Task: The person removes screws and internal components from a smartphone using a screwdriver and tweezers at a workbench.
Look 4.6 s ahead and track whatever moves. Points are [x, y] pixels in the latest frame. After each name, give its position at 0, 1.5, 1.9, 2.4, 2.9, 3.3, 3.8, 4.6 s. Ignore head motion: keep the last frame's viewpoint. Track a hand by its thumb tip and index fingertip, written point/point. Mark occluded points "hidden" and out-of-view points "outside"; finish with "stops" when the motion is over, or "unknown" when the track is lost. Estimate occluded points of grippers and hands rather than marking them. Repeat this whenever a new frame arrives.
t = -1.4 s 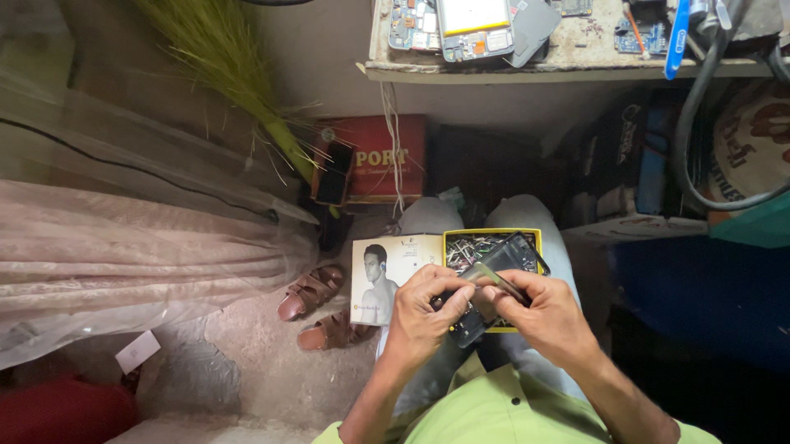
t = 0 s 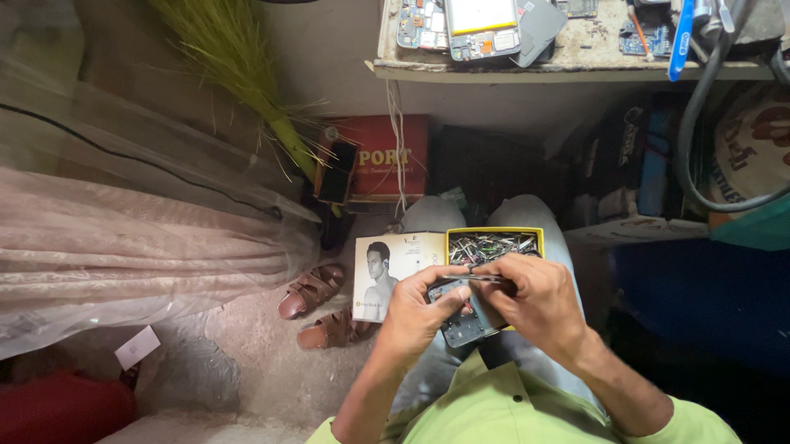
black smartphone frame: [484, 302] [485, 306] [496, 279] [505, 286] [489, 268] [481, 274] [485, 279] [481, 263]
metal tweezers: [484, 279] [501, 277] [488, 302] [497, 331] [502, 292] [529, 261] [491, 268] [523, 252]
left hand: [467, 292]/[470, 273] [471, 299]/[473, 279] [467, 307]/[454, 256] [475, 315]/[461, 275] [468, 288]/[444, 244] [459, 279]/[457, 256] [461, 287]/[464, 264] [457, 278]/[455, 251]
right hand: [482, 284]/[483, 274] [484, 285]/[484, 272] [485, 288]/[499, 271] [494, 297]/[509, 284] [493, 274]/[504, 262] [511, 270]/[509, 257] [466, 275]/[477, 257] [506, 254]/[498, 239]

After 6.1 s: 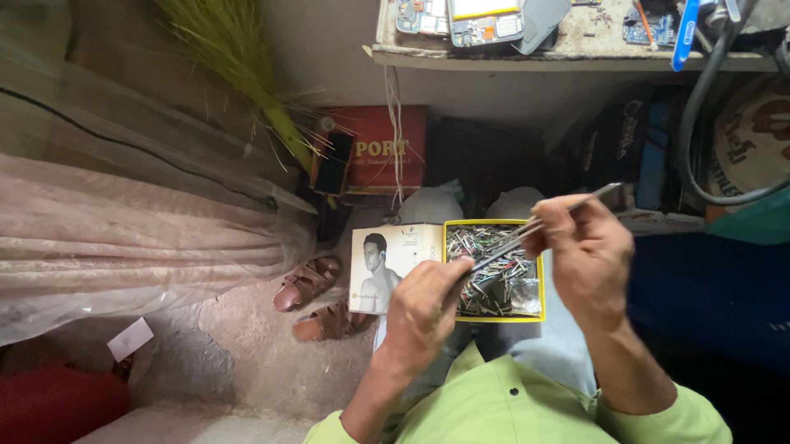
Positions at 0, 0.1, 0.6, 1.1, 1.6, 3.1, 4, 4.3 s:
black smartphone frame: [494, 255] [498, 260] [478, 252] [460, 246] [399, 237] [421, 241] stops
metal tweezers: [562, 212] [610, 210] [695, 232] [567, 252] [490, 282] [517, 279] [492, 293] [507, 277]
left hand: [461, 283]/[467, 260] [466, 283]/[479, 265] [450, 271]/[441, 251] [423, 257]/[417, 238] [364, 257]/[352, 240] [385, 258]/[376, 242] stops
right hand: [549, 212]/[539, 216] [600, 216]/[585, 215] [723, 223]/[674, 241] [544, 254]/[535, 256] [470, 304]/[468, 281] [508, 284]/[511, 274] [481, 305]/[493, 286] [499, 279]/[506, 272]

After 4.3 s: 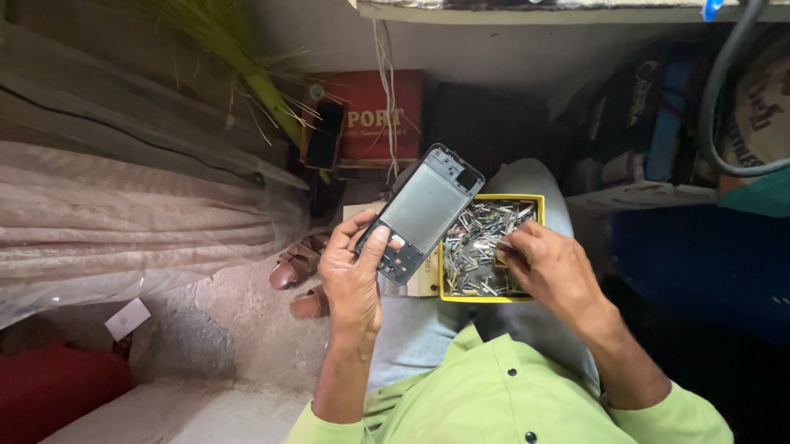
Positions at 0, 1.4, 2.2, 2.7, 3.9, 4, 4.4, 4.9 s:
black smartphone frame: [421, 213] [417, 215] [418, 214] [422, 215] [474, 267] [473, 269] [472, 275] [472, 277]
metal tweezers: [509, 252] [500, 248] [494, 262] [505, 264] [513, 247] [507, 249] [480, 245] [483, 240]
left hand: [383, 232]/[373, 213] [380, 232]/[369, 214] [382, 231]/[370, 213] [387, 232]/[376, 212] [442, 253]/[444, 244] [443, 255]/[446, 245] [447, 255]/[451, 245] [447, 257]/[452, 246]
right hand: [501, 254]/[508, 246] [502, 258]/[503, 250] [495, 274]/[494, 263] [502, 276]/[505, 261] [488, 258]/[490, 244] [480, 258]/[484, 245] [469, 258]/[473, 242] [469, 257]/[476, 244]

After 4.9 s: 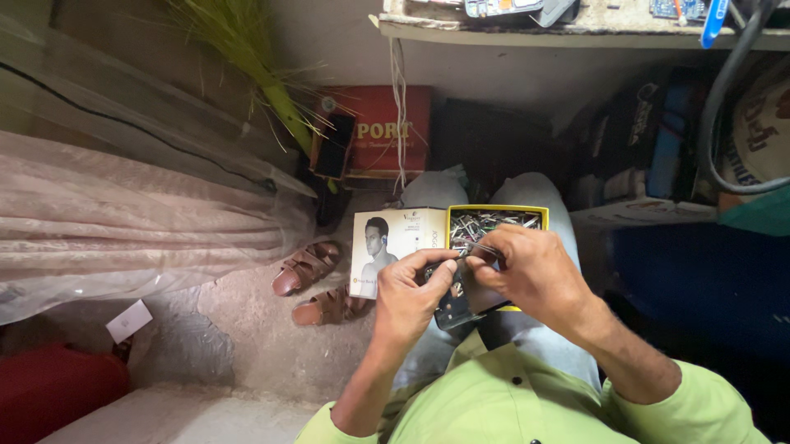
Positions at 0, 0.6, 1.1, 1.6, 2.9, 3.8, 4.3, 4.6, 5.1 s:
black smartphone frame: [476, 286] [477, 289] [478, 286] [478, 289] [480, 278] [491, 242] [497, 242] [496, 244] [489, 248]
metal tweezers: [488, 250] [489, 247] [487, 251] [485, 255] [495, 291] [562, 232] [575, 228] [608, 237] [600, 237]
left hand: [453, 266]/[457, 256] [451, 267]/[457, 258] [451, 265]/[456, 259] [450, 266]/[456, 259] [465, 285]/[456, 269] [466, 264]/[473, 243] [468, 276]/[482, 253] [480, 269]/[470, 247] [467, 259]/[462, 239]
right hand: [474, 266]/[480, 253] [473, 260]/[474, 249] [476, 265]/[475, 254] [469, 264]/[475, 253] [485, 286]/[485, 260] [535, 231]/[533, 218] [548, 226]/[541, 221] [622, 219]/[569, 223] [623, 220]/[577, 234]

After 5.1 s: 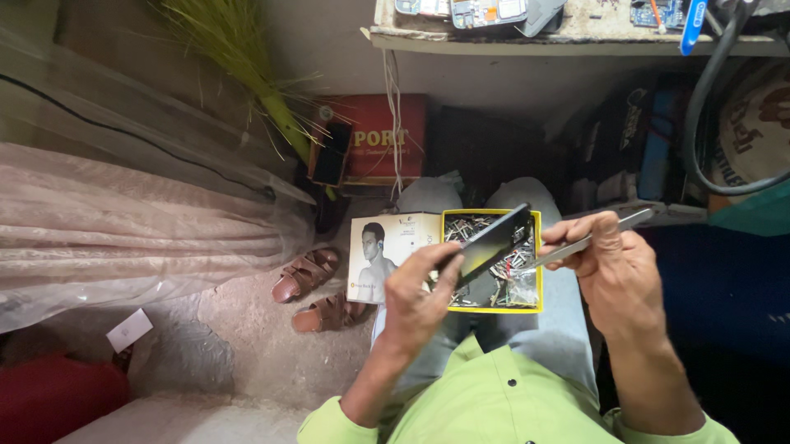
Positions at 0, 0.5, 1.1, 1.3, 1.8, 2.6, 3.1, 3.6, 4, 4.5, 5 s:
black smartphone frame: [481, 252] [408, 241] [405, 244] [408, 246] [422, 250] [431, 257] [476, 281] [473, 289] [475, 297] [475, 303] [477, 305]
metal tweezers: [590, 238] [524, 268] [475, 277] [521, 258] [554, 248] [553, 254] [508, 292] [504, 286] [493, 277] [484, 272] [485, 268]
left hand: [460, 262]/[454, 243] [371, 250]/[365, 236] [371, 253]/[364, 239] [374, 254]/[367, 239] [390, 255]/[381, 240] [403, 260]/[395, 243] [459, 283]/[461, 267] [456, 279]/[456, 272] [456, 285]/[455, 261] [455, 282]/[459, 269] [458, 284]/[461, 272]
right hand: [612, 221]/[568, 235] [514, 263]/[504, 254] [472, 286]/[472, 273] [490, 272]/[491, 274] [511, 263]/[500, 251] [510, 268]/[499, 260] [480, 285]/[484, 268] [477, 282]/[479, 263] [476, 279]/[479, 266] [468, 278]/[476, 267] [467, 275]/[483, 266]

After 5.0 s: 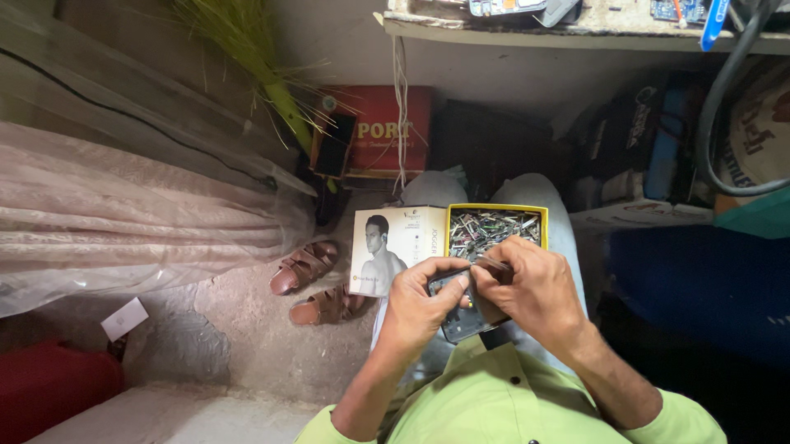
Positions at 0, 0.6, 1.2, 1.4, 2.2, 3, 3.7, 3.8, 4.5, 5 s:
black smartphone frame: [484, 302] [483, 298] [502, 290] [503, 290] [485, 312] [490, 309] [491, 306] [491, 306] [484, 297] [484, 294]
metal tweezers: [494, 265] [494, 274] [527, 340] [527, 342] [501, 290] [558, 254] [575, 232] [551, 266] [524, 291] [534, 290]
left hand: [465, 281]/[468, 268] [461, 281]/[453, 247] [477, 304]/[451, 271] [478, 305]/[454, 274] [463, 285]/[457, 282] [454, 288]/[457, 274] [458, 283]/[458, 270] [460, 284]/[458, 270] [455, 279]/[450, 262] [457, 278]/[450, 258]
right hand: [476, 272]/[492, 264] [479, 271]/[485, 256] [492, 290]/[511, 281] [492, 291]/[510, 284] [484, 291]/[489, 274] [524, 251]/[516, 249] [547, 245]/[534, 246] [522, 281]/[519, 265] [515, 297]/[506, 270] [511, 286]/[510, 265]

